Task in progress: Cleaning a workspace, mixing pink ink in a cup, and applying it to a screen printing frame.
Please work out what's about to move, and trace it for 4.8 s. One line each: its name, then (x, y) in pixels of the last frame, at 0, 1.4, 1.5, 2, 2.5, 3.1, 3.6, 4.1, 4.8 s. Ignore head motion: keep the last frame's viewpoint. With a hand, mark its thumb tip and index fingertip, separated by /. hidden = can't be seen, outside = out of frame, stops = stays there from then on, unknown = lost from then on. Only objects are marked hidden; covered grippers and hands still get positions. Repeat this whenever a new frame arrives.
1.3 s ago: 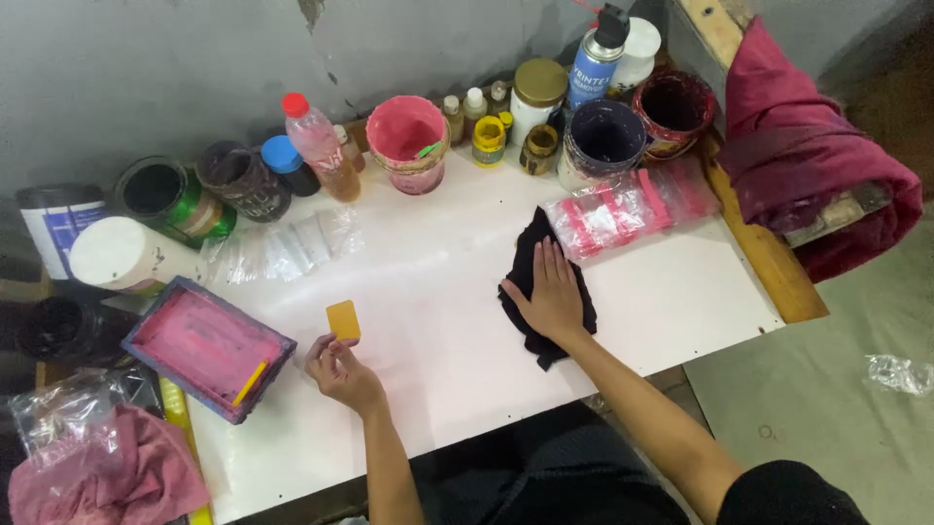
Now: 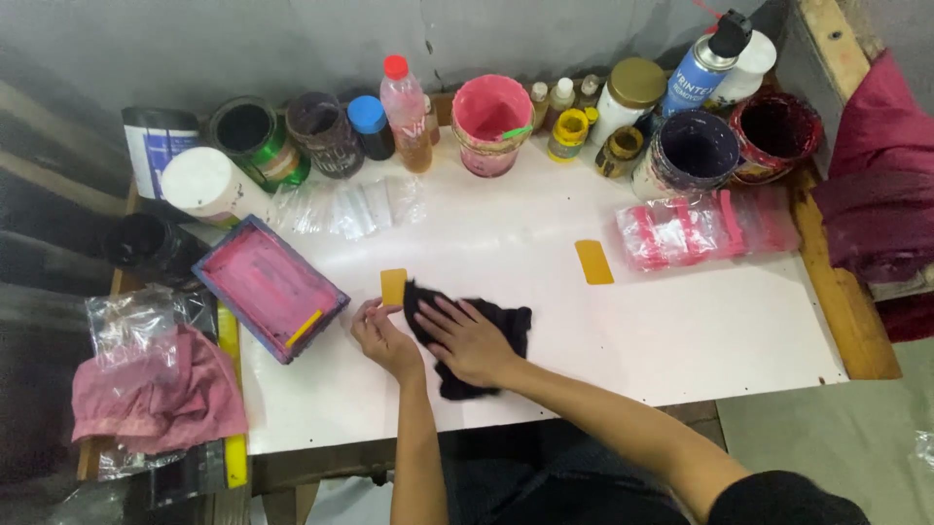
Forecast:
black cloth rag: (467, 341) (472, 309) (456, 330) (443, 330) (511, 317) (539, 285) (570, 249) (497, 195) (610, 326)
cup of pink ink: (490, 125) (490, 125) (490, 125) (490, 125) (490, 125) (490, 125) (487, 196) (452, 256) (462, 261)
green-handled spatula: (511, 136) (511, 136) (511, 136) (511, 136) (511, 136) (511, 136) (504, 223) (473, 287) (487, 287)
left hand: (371, 308)/(398, 309) (380, 307)/(405, 321) (390, 305)/(405, 313) (506, 314)/(502, 311) (441, 286)/(438, 283) (529, 185)/(458, 155) (528, 213)/(470, 174) (497, 275)/(418, 238) (505, 289)/(448, 244)
right hand: (430, 348)/(416, 318) (420, 324)/(419, 285) (411, 358)/(399, 334) (398, 359)/(382, 322) (472, 327)/(466, 297) (492, 290)/(496, 253) (527, 231)/(536, 201) (450, 202)/(443, 175) (566, 330)/(563, 292)

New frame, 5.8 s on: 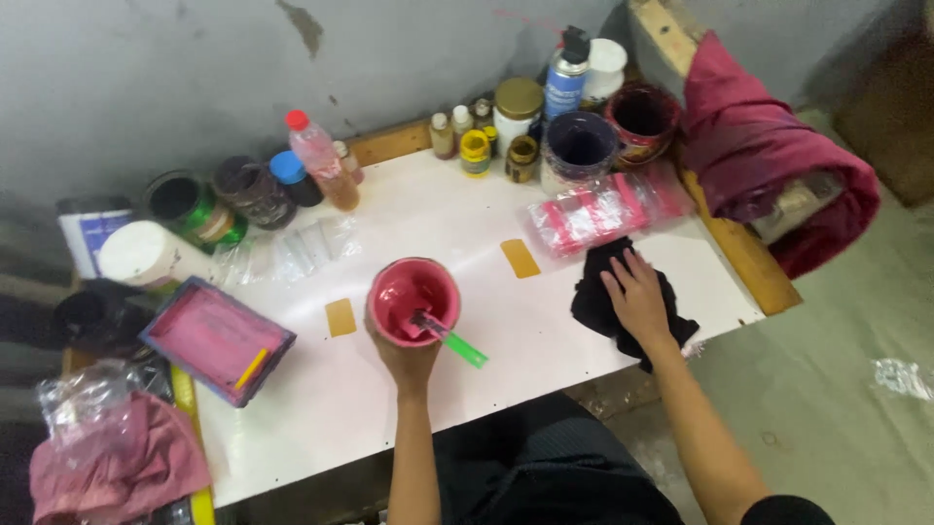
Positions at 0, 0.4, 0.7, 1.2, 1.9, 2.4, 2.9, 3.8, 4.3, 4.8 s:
cup of pink ink: (413, 303) (442, 314) (442, 313) (434, 310) (438, 316) (440, 312) (435, 312) (426, 310) (441, 308) (437, 312)
green-handled spatula: (447, 337) (463, 360) (455, 338) (438, 352) (442, 342) (454, 345) (461, 329) (478, 324) (474, 345) (474, 345)
left hand: (448, 297)/(395, 292) (467, 323)/(406, 291) (464, 327)/(402, 296) (464, 326)/(389, 295) (470, 330)/(394, 295) (466, 324)/(404, 301) (467, 326)/(393, 302) (467, 317)/(390, 295) (464, 326)/(405, 300) (454, 322)/(402, 302)
right hand: (603, 275)/(611, 259) (465, 397)/(458, 366) (480, 357)/(467, 371) (450, 385)/(477, 411) (449, 359)/(476, 384) (461, 365)/(492, 386) (499, 291)/(503, 345) (493, 314)/(491, 319) (478, 359)/(477, 352) (483, 356)/(476, 351)

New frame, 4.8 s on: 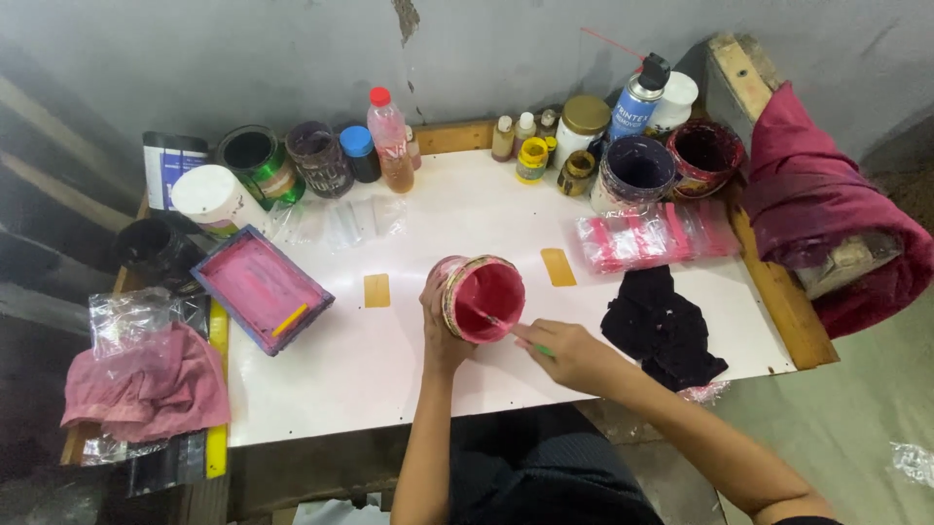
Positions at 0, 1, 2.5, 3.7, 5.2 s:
green-handled spatula: (515, 332) (515, 323) (518, 314) (511, 327) (518, 280)
left hand: (491, 312)/(449, 281) (500, 302)/(446, 273) (506, 325)/(449, 278) (511, 323)/(457, 279) (514, 334)/(461, 278)
right hand: (521, 345)/(514, 340) (539, 322)/(523, 318) (531, 332)/(519, 319) (514, 328)/(507, 326) (518, 270)/(513, 278)

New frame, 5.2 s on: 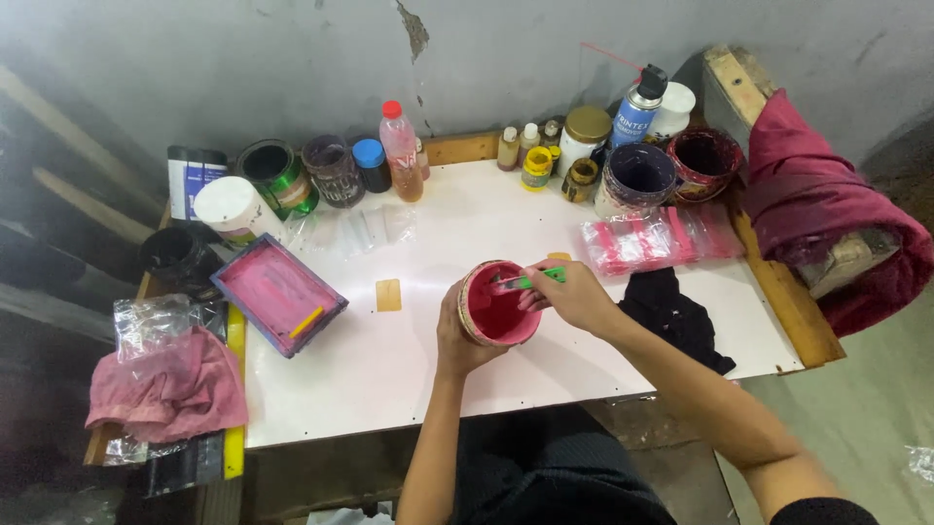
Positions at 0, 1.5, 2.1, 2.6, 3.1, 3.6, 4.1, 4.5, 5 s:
cup of pink ink: (498, 303) (483, 298) (495, 308) (485, 307) (494, 310) (486, 302) (481, 297) (479, 296) (489, 304)
green-handled spatula: (525, 280) (531, 286) (503, 300) (516, 286) (504, 326) (522, 307) (537, 312) (531, 313) (523, 310)
left hand: (522, 333)/(470, 279) (514, 325)/(449, 276) (516, 346)/(463, 282) (518, 343)/(461, 279) (518, 345)/(460, 283) (512, 322)/(462, 280) (501, 309)/(454, 280) (508, 310)/(452, 279) (507, 319)/(463, 286)
right hand: (525, 270)/(520, 278) (534, 281)/(524, 289) (500, 306)/(490, 300) (513, 302)/(500, 297) (511, 334)/(490, 328) (532, 321)/(515, 312) (552, 325)/(538, 314) (552, 326)/(536, 312) (538, 326)/(525, 317)

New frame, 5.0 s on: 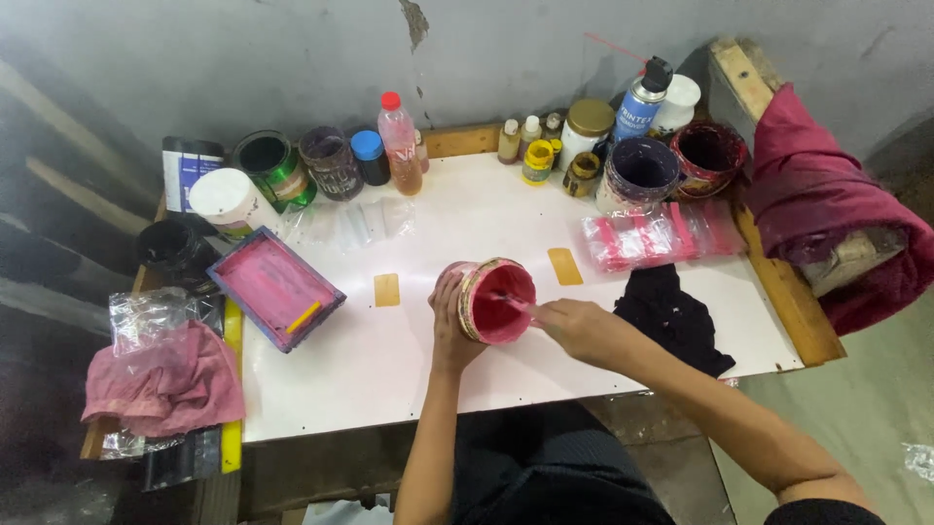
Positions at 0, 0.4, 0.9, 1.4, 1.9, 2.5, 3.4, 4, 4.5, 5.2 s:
cup of pink ink: (490, 300) (484, 294) (477, 287) (476, 288) (485, 295) (493, 301) (490, 298) (464, 286) (466, 285) (476, 288)
left hand: (509, 316)/(465, 282) (513, 313)/(456, 274) (507, 306)/(437, 268) (512, 309)/(440, 267) (521, 316)/(452, 266) (518, 327)/(464, 280) (517, 330)/(455, 274) (503, 305)/(442, 261) (503, 311)/(436, 266) (516, 311)/(446, 266)
right hand: (540, 324)/(527, 314) (540, 314)/(526, 314) (554, 308)/(538, 306) (543, 315)/(532, 308) (521, 326)/(520, 318) (538, 324)/(541, 314) (542, 310)/(528, 309) (573, 316)/(554, 307) (568, 325)/(552, 312) (545, 322)/(537, 311)

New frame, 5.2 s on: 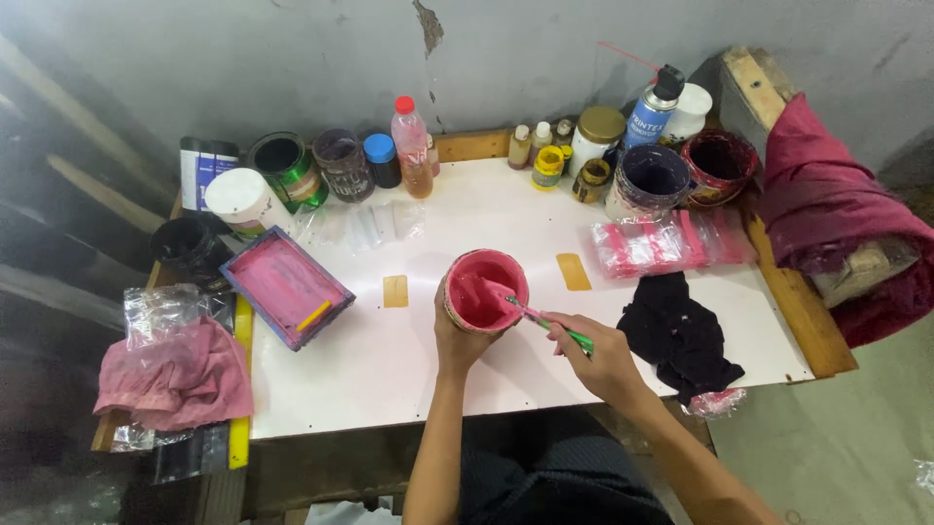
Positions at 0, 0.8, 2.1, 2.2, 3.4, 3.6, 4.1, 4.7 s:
black cloth rag: (674, 334) (675, 335) (493, 277) (517, 283) (551, 346) (588, 345) (678, 327) (681, 328)
cup of pink ink: (483, 292) (491, 261) (482, 163) stops
green-handled spatula: (536, 316) (539, 251) (513, 155) stops
left hand: (522, 316)/(454, 269) (528, 287)/(469, 237) (447, 268)/(449, 273) (447, 269)/(450, 273) (456, 274)/(452, 277) (454, 270)/(454, 280) (448, 270)/(449, 277) (407, 275)/(422, 280)
right hand: (552, 327)/(543, 315) (647, 326)/(649, 308) (457, 308)/(454, 290) (490, 303)/(492, 276) (506, 378)/(493, 355) (573, 358)/(561, 333) (672, 317)/(680, 317) (461, 275)/(460, 261)

